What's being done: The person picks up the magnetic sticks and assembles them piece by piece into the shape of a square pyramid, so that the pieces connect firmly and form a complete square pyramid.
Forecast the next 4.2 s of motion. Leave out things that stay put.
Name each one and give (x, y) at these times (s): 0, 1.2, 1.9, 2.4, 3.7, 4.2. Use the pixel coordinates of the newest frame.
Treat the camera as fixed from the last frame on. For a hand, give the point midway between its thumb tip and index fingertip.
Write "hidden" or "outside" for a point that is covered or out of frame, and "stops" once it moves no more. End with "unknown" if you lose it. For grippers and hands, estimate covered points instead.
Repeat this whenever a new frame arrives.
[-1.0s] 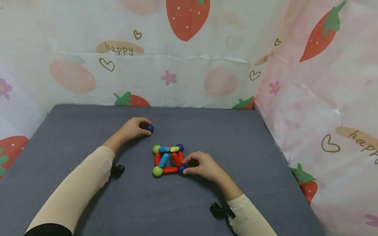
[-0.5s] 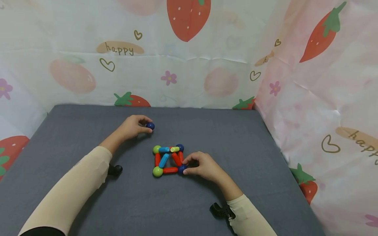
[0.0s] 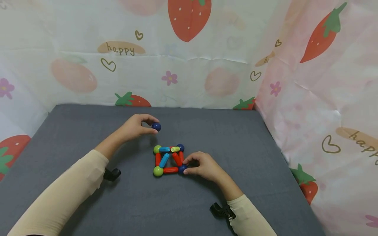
dark blue magnetic ball: (157, 127) (167, 140) (170, 149) stops
left hand: (158, 127) (168, 140) (171, 147) (171, 148) (171, 147) (170, 146)

